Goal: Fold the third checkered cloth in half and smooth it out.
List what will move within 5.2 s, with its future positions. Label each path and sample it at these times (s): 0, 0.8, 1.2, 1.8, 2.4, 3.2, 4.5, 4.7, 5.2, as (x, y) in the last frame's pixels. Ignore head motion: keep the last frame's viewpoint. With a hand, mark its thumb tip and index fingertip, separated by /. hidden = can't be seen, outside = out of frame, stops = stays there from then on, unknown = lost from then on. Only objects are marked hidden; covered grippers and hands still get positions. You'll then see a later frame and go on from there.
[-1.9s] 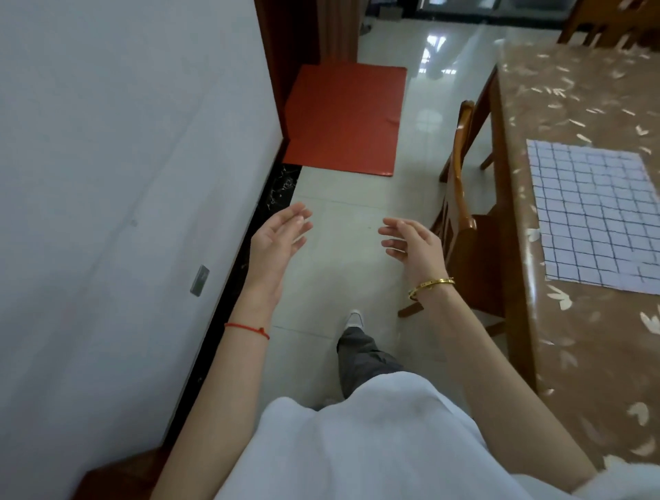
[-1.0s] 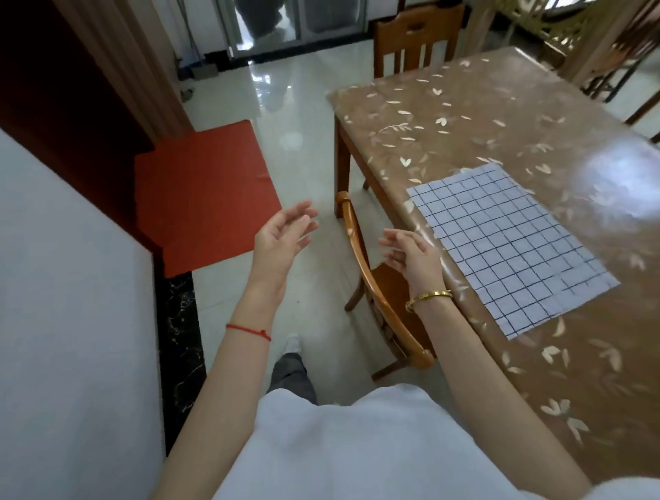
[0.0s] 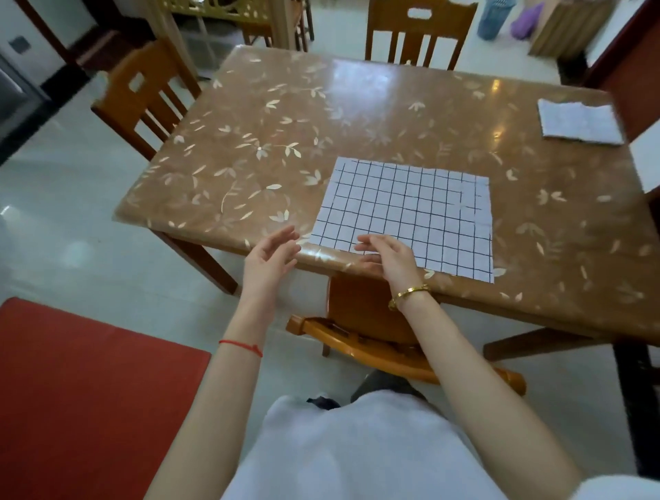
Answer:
white checkered cloth: (406, 213) (406, 213) (406, 213) (407, 227) (405, 224) (391, 142) (416, 172) (411, 195) (408, 217)
left hand: (294, 245)/(293, 230) (322, 223)/(313, 213) (323, 227)/(311, 221) (329, 228)/(313, 223) (319, 211)/(317, 215) (340, 60)/(337, 63) (385, 37)/(378, 47) (374, 86)/(373, 85) (367, 136)/(370, 123)
right hand: (373, 238)/(360, 239) (397, 184)/(389, 189) (372, 159)/(367, 163) (348, 161)/(347, 151) (366, 140)/(364, 143) (502, 50)/(497, 59) (540, 67)/(536, 75) (517, 92)/(509, 107) (490, 142)/(486, 145)

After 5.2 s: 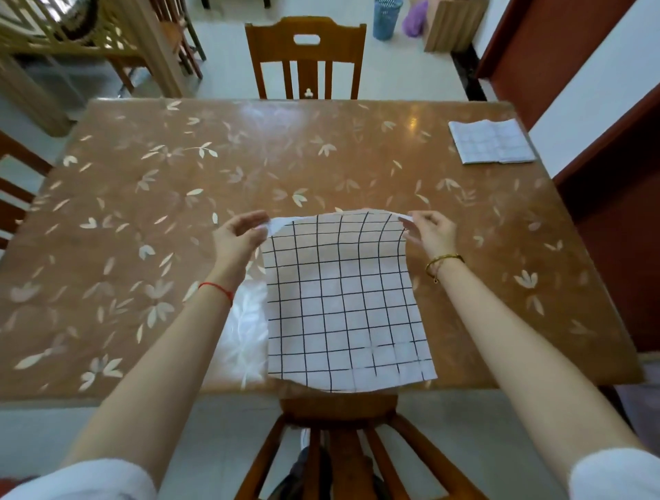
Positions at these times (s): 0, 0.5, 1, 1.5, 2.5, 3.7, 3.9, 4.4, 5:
white checkered cloth: (342, 299) (345, 280) (344, 293) (346, 298) (347, 298) (342, 318) (340, 326) stops
left hand: (266, 233)/(266, 217) (278, 232)/(276, 215) (280, 319)/(280, 301) (279, 338)/(287, 321) (294, 343)/(283, 352) (280, 369)/(266, 356) (280, 385)/(267, 375) (263, 367)/(251, 360) (282, 313)/(278, 281)
right hand: (412, 214)/(408, 217) (416, 223)/(413, 222) (412, 310)/(421, 304) (419, 329)/(421, 332) (415, 341)/(425, 334) (416, 361)/(420, 360) (412, 367)/(421, 361) (413, 347)/(428, 349) (315, 299)/(310, 279)

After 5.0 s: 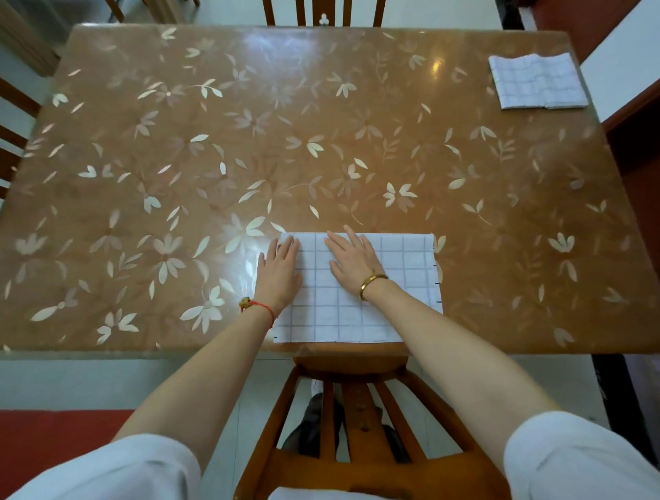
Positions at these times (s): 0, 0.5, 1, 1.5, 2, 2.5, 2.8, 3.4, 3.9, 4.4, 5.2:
white checkered cloth: (356, 288) (357, 285) (356, 286) (356, 286) (355, 285) (355, 286) (355, 286) (356, 285) (368, 287) (399, 287) (401, 288)
left hand: (297, 271)/(293, 238) (297, 267)/(291, 237) (296, 268)/(292, 239) (297, 267)/(292, 239) (289, 258)/(279, 232) (289, 236)/(285, 231) (289, 237)/(286, 229) (285, 233)/(285, 237) (329, 228)/(323, 231) (393, 222)/(391, 229) (368, 273)/(360, 267)
right hand: (333, 258)/(328, 236) (304, 253)/(302, 232) (353, 251)/(355, 229) (419, 255)/(431, 235) (372, 253)/(363, 235) (364, 257)/(359, 232) (363, 258)/(359, 233) (359, 259)/(356, 231) (361, 256)/(355, 237) (424, 231)/(402, 260) (436, 272)/(434, 274)

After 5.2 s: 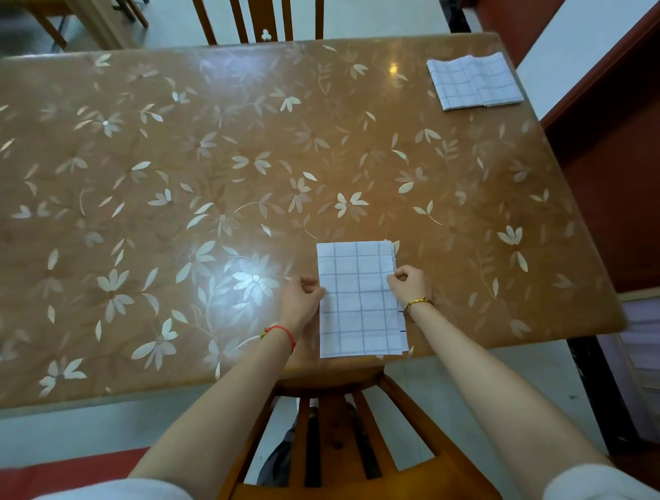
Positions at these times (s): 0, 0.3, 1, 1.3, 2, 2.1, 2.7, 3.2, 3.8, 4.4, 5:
white checkered cloth: (359, 299) (355, 302) (320, 308) (321, 308) (328, 309) (329, 309) (330, 309) (330, 310) (329, 310) (329, 307) (328, 313)
left hand: (323, 289)/(316, 283) (321, 294)/(317, 295) (284, 305)/(277, 296) (287, 303)/(277, 294) (292, 311)/(287, 286) (292, 302)/(289, 272) (284, 290)/(300, 256) (288, 289)/(298, 256) (290, 290)/(288, 261) (292, 333)/(287, 297) (293, 379)/(290, 346)
right hand: (392, 279)/(391, 281) (385, 281)/(386, 284) (355, 287)/(354, 293) (360, 287)/(359, 293) (369, 287)/(367, 292) (367, 285)/(370, 291) (364, 273)/(363, 252) (326, 283)/(325, 259) (315, 277)/(305, 255) (309, 282)/(300, 259) (312, 290)/(306, 263)

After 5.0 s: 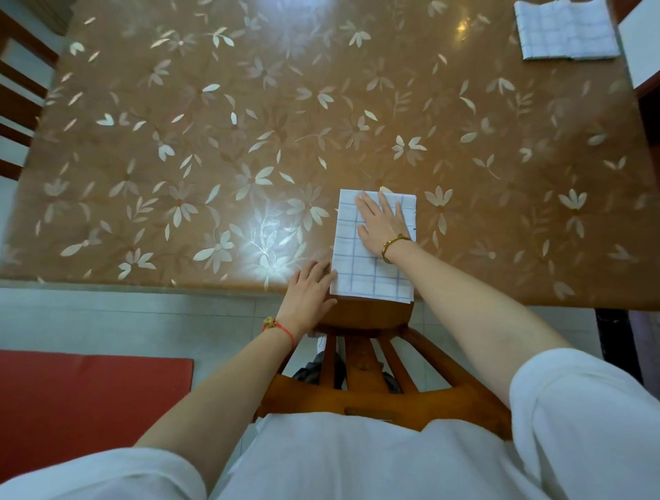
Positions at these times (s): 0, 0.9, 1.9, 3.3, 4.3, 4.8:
white checkered cloth: (374, 245) (374, 246) (373, 250) (374, 229) (368, 223) (367, 229)
left hand: (335, 299)/(335, 270) (335, 219)/(330, 208) (336, 204)/(342, 191) (345, 183)/(341, 185) (320, 207)/(322, 206) (333, 225)/(333, 225)
right hand: (362, 222)/(360, 196) (416, 213)/(420, 208) (416, 205)/(416, 196) (405, 197)/(406, 198) (396, 209)/(403, 203) (396, 217)/(403, 216)

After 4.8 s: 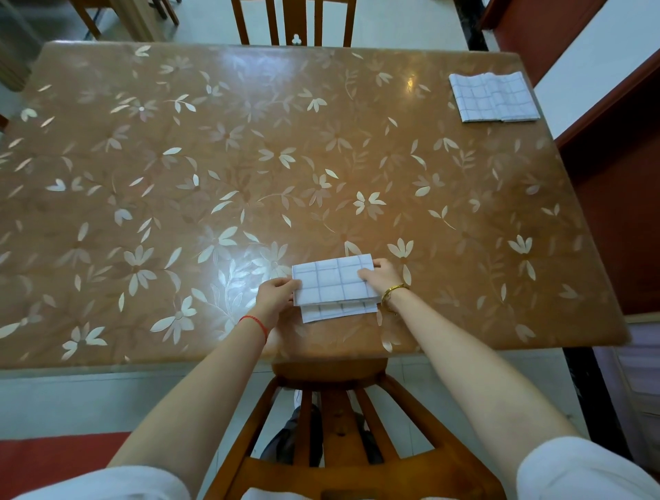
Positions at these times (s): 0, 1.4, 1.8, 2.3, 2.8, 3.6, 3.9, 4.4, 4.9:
left hand: (299, 285)/(299, 284) (299, 285)/(297, 270) (295, 284)/(300, 261) (288, 290)/(297, 267) (283, 286)/(296, 265) (284, 290)/(299, 261) (281, 293)/(292, 270) (274, 337)/(283, 330) (282, 329)/(290, 306)
right hand: (361, 272)/(368, 270) (366, 280)/(373, 276) (362, 280)/(369, 277) (357, 288)/(369, 282) (329, 279)/(325, 255) (370, 282)/(372, 264) (317, 279)/(311, 260) (311, 280)/(307, 264) (314, 326)/(310, 299)

